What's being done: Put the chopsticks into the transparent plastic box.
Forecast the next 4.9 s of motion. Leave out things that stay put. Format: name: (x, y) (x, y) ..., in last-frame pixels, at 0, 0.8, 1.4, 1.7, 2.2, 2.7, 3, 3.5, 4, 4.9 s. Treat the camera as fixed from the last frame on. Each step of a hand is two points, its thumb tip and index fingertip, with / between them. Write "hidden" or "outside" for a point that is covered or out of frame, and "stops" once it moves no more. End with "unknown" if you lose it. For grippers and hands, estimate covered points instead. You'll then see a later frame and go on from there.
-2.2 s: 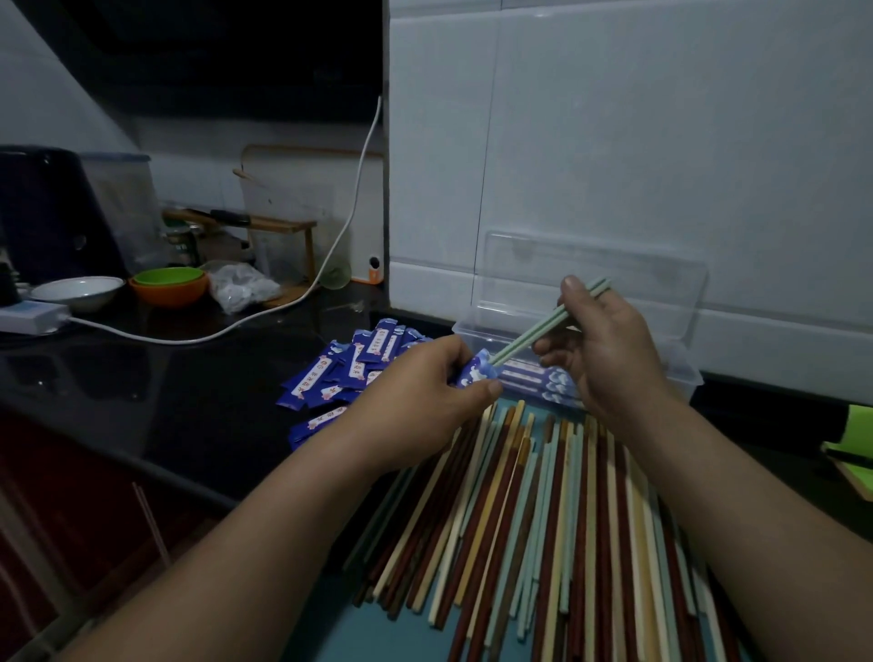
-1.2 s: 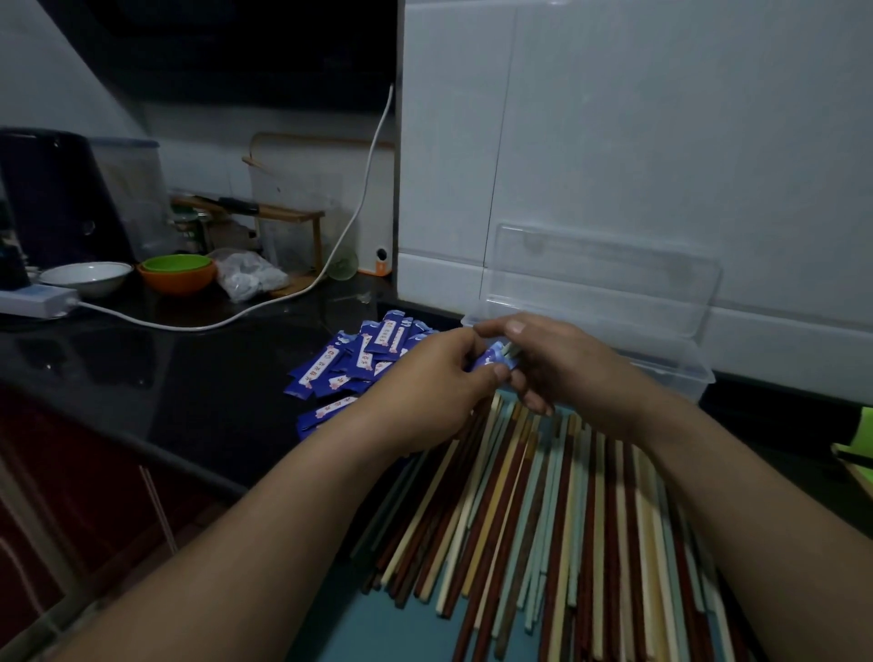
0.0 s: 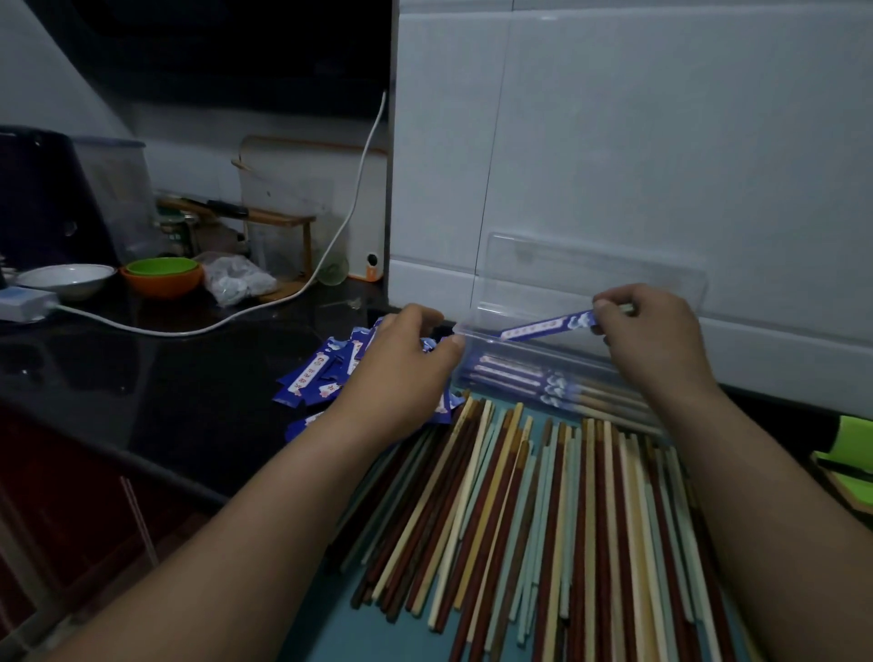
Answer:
blue paper chopstick sleeve: hidden hidden (445, 325) (484, 358) (487, 379) (470, 339) (481, 350) (480, 365) (480, 365) (472, 358)
left hand: (460, 331)/(448, 306) (469, 418)/(453, 388) (423, 346)/(406, 351) (445, 390)/(429, 386) (498, 403)/(485, 391) (468, 355)/(478, 379) (477, 359)/(477, 398) (485, 375)/(479, 402) (485, 378)/(478, 403) (477, 382)/(476, 395)
right hand: (601, 300)/(591, 304) (490, 393)/(479, 392) (495, 391)/(481, 381) (518, 338)/(498, 344) (499, 354)/(485, 354) (501, 347)/(494, 378) (508, 392)/(524, 412) (518, 418)/(527, 414) (528, 438)/(544, 457) (466, 428)/(473, 413)

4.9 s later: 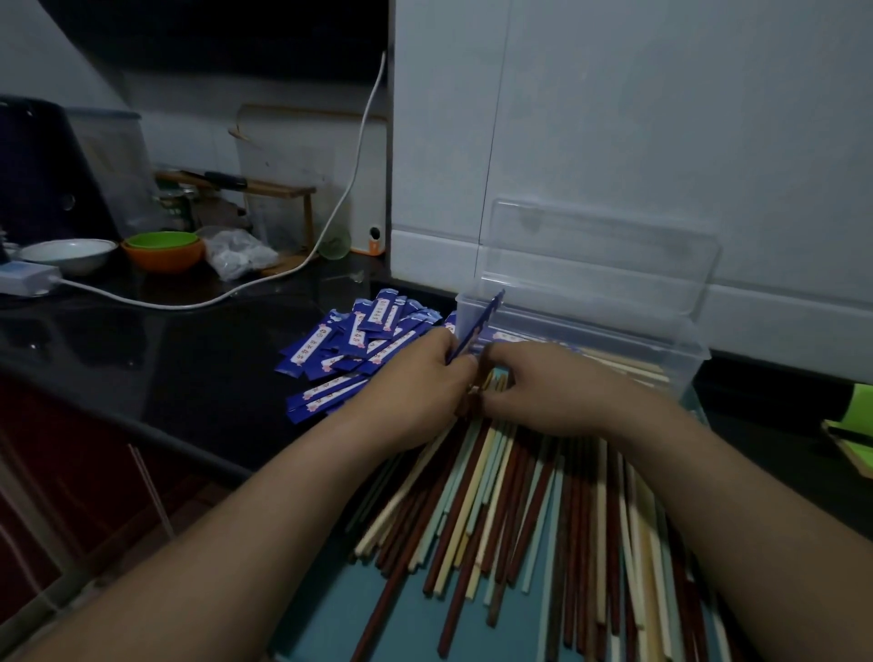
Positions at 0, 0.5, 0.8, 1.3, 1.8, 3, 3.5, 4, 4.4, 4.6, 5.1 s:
blue paper chopstick sleeve: (475, 325) (475, 327) (474, 326) (491, 349) (493, 349) (489, 331) (479, 338) (482, 325) (482, 331) (489, 342) (503, 316)
pair of red gold-tipped chopsticks: hidden hidden hidden hidden hidden (481, 417) (468, 417) (520, 330) (551, 303) (548, 315) (563, 287)
left hand: (480, 348)/(479, 362) (473, 353)/(473, 367) (474, 353)/(471, 367) (498, 371)/(481, 395) (493, 370)/(477, 394) (502, 352)/(515, 384) (483, 381)/(485, 396) (489, 355)/(501, 383) (485, 368)/(500, 379) (488, 377)/(506, 384) (489, 334)/(506, 362)
right hand: (469, 396)/(476, 381) (474, 392)/(502, 393) (506, 380)/(511, 394) (492, 350)/(497, 352) (521, 386)/(546, 391) (515, 327)/(506, 337) (489, 331)/(479, 299) (555, 260)/(541, 286) (573, 260)/(557, 287) (562, 265)/(555, 295) (549, 268)/(545, 295)

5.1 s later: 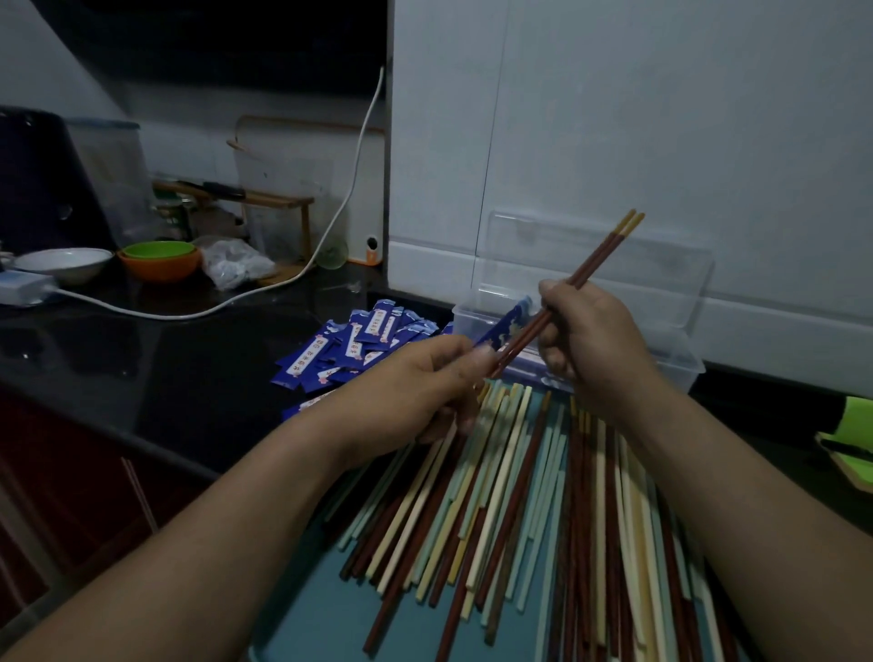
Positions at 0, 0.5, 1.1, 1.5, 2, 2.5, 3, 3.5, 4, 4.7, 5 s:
blue paper chopstick sleeve: (499, 330) (495, 346) (480, 361) (487, 351) (486, 352) (494, 358) (492, 361) (520, 320) (518, 324) (522, 345) (522, 345)
pair of red gold-tipped chopsticks: (559, 300) (565, 283) (617, 259) (545, 286) (531, 312) (534, 322) (531, 327) (599, 285) (581, 308) (595, 367) hidden
left hand: (486, 348)/(503, 376) (476, 353)/(495, 373) (497, 377)/(487, 392) (483, 358)/(470, 385) (486, 358)/(481, 394) (497, 365)/(493, 400) (497, 365)/(494, 399) (476, 332)/(480, 319) (466, 334)/(461, 297) (491, 373)/(491, 376) (516, 440)/(497, 428)
right hand: (545, 281)/(541, 308) (544, 277)/(540, 303) (593, 250)/(583, 275) (504, 291)/(502, 323) (562, 259)/(544, 286) (588, 259)/(575, 259) (578, 265)/(551, 289) (659, 241)/(654, 256) (639, 266)/(630, 288) (584, 282)/(579, 302) (558, 396)/(588, 413)

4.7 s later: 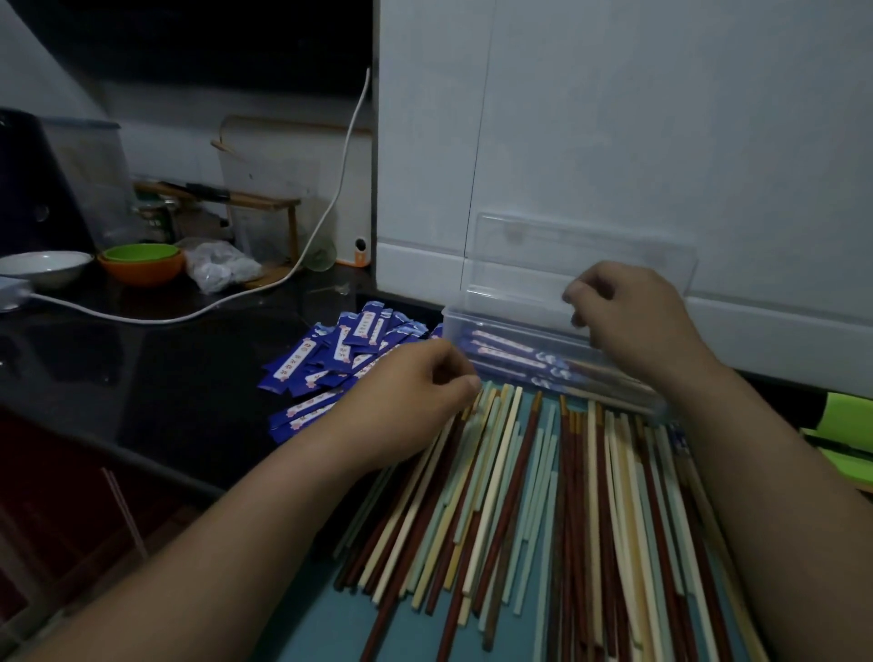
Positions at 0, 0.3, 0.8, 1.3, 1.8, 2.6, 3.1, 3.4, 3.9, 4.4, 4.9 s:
pair of red gold-tipped chopsticks: hidden hidden hidden hidden hidden hidden (521, 382) (512, 380) (517, 379) (525, 362) (562, 322)
left hand: (480, 375)/(481, 378) (506, 442)/(487, 430) (517, 469)/(475, 456) (528, 462)/(482, 457) (537, 468)/(508, 443) (525, 435)/(490, 448) (507, 406)/(494, 429) (513, 401)/(496, 412) (509, 404)/(496, 416) (508, 377)/(511, 399) (461, 353)/(463, 366)
right hand: (572, 283)/(567, 302) (548, 397)/(577, 413) (538, 405)/(557, 403) (542, 406)/(552, 408) (517, 408)/(537, 416) (538, 386)/(537, 400) (536, 363)/(536, 383) (547, 391)/(555, 410) (543, 388)/(559, 413) (533, 320)/(518, 346) (532, 322)/(521, 346)

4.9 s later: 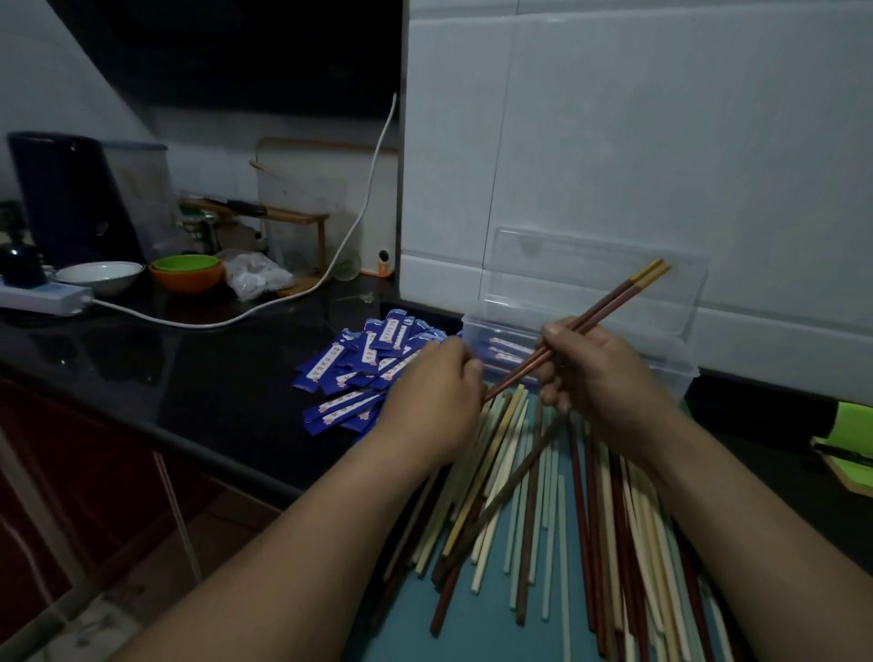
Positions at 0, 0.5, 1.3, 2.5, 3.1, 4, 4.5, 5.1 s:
pair of red gold-tipped chopsticks: (573, 329) (560, 341) (604, 316) (565, 339) (547, 357) (619, 303) (602, 365) (609, 371)
blue paper chopstick sleeve: hidden hidden (507, 387) (498, 366) (502, 370) (536, 292) (529, 344) (518, 357)
left hand: (479, 357)/(480, 369) (428, 384)/(428, 372) (515, 395)/(506, 382) (507, 367)/(504, 381) (517, 371)/(504, 384) (483, 330)/(461, 295) (494, 346)/(478, 319) (531, 426)/(502, 425)
right hand: (545, 329)/(535, 351) (537, 335)/(527, 360) (572, 315)/(558, 345) (586, 304)/(549, 335) (605, 311)/(575, 315) (677, 297)/(673, 299) (672, 323)/(661, 304) (558, 381)/(576, 415)

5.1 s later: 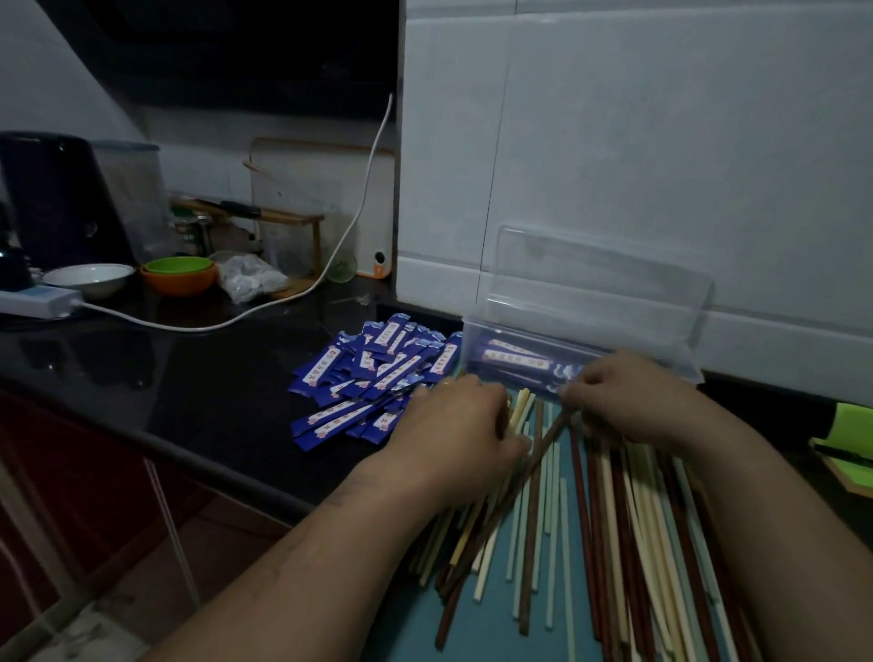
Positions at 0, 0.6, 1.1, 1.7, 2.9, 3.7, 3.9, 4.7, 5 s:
pair of brown wooden chopsticks: (516, 508) (516, 508) (517, 516) (534, 441) (550, 372) (562, 371) (563, 370) (576, 321) (541, 319)
left hand: (533, 430)/(503, 429) (538, 454)/(519, 442) (534, 446)/(502, 451) (525, 392)/(512, 409) (479, 352)/(473, 359) (415, 371)/(407, 362) (417, 344)/(409, 332) (488, 278)/(529, 304) (485, 303)/(510, 316)
right hand: (559, 383)/(577, 418) (534, 416)/(543, 421) (533, 414)/(564, 430) (546, 352)/(544, 382) (551, 328)/(542, 357) (544, 328)/(535, 359) (550, 327)/(538, 359) (595, 299)/(577, 328) (591, 295)/(576, 327)

